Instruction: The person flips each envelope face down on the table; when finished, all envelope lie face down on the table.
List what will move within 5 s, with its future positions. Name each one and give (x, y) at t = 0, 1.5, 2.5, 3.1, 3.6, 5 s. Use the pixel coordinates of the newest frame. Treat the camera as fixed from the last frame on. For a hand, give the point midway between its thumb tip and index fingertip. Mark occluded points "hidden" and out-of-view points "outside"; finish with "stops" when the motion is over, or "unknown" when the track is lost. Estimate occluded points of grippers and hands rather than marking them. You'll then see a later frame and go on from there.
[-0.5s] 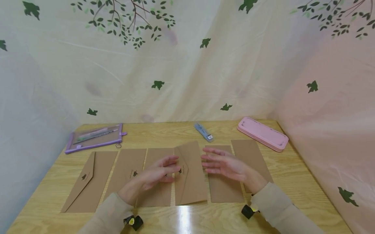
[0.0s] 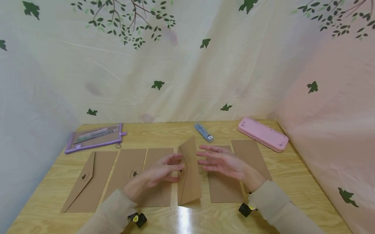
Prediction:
left hand: (184, 160) (188, 156) (186, 155) (182, 156) (179, 160) (177, 163)
right hand: (204, 150) (193, 154) (195, 156) (196, 157) (197, 157) (200, 157)

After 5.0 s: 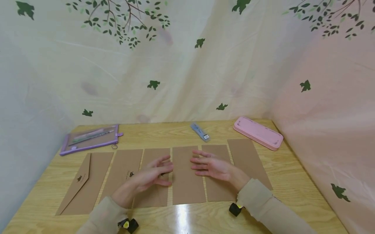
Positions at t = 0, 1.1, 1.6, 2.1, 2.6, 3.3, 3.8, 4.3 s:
left hand: (172, 161) (148, 152) (143, 155) (145, 159) (145, 160) (146, 161) stops
right hand: (195, 156) (180, 159) (173, 159) (172, 159) unknown

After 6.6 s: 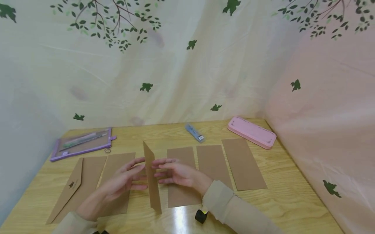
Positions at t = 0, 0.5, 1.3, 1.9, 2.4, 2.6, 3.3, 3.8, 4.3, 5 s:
brown kraft envelope: (152, 177) (149, 178) (145, 180) (146, 181) stops
left hand: (146, 162) (142, 164) (134, 167) (137, 169) (137, 169) (138, 168) (136, 171) (137, 172) (127, 166) (106, 168)
right hand: (156, 166) (155, 166) (154, 167) (155, 165) (157, 165) (158, 164) (158, 167) (159, 167) (152, 166) (132, 173)

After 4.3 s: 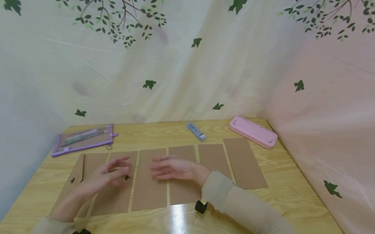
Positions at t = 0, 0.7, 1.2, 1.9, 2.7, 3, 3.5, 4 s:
left hand: (129, 163) (108, 165) (109, 166) (109, 167) (110, 168) stops
right hand: (154, 163) (134, 170) (134, 170) (134, 168) stops

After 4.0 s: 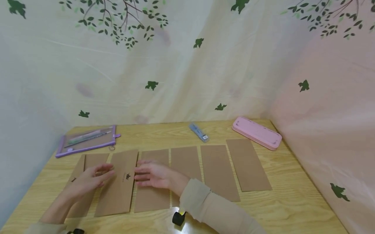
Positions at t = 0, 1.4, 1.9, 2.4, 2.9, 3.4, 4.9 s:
left hand: (114, 169) (116, 165) (115, 165) (111, 162) (112, 164) (106, 166) (101, 174)
right hand: (136, 166) (120, 170) (121, 170) (122, 171) (121, 172) (122, 172) (124, 176)

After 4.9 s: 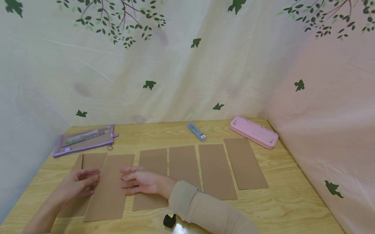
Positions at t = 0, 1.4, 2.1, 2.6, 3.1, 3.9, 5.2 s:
left hand: (99, 174) (94, 166) (69, 167) (74, 169) (74, 169) (70, 171) (75, 171)
right hand: (122, 175) (105, 179) (99, 184) (98, 184) (99, 183) (92, 184) (96, 180)

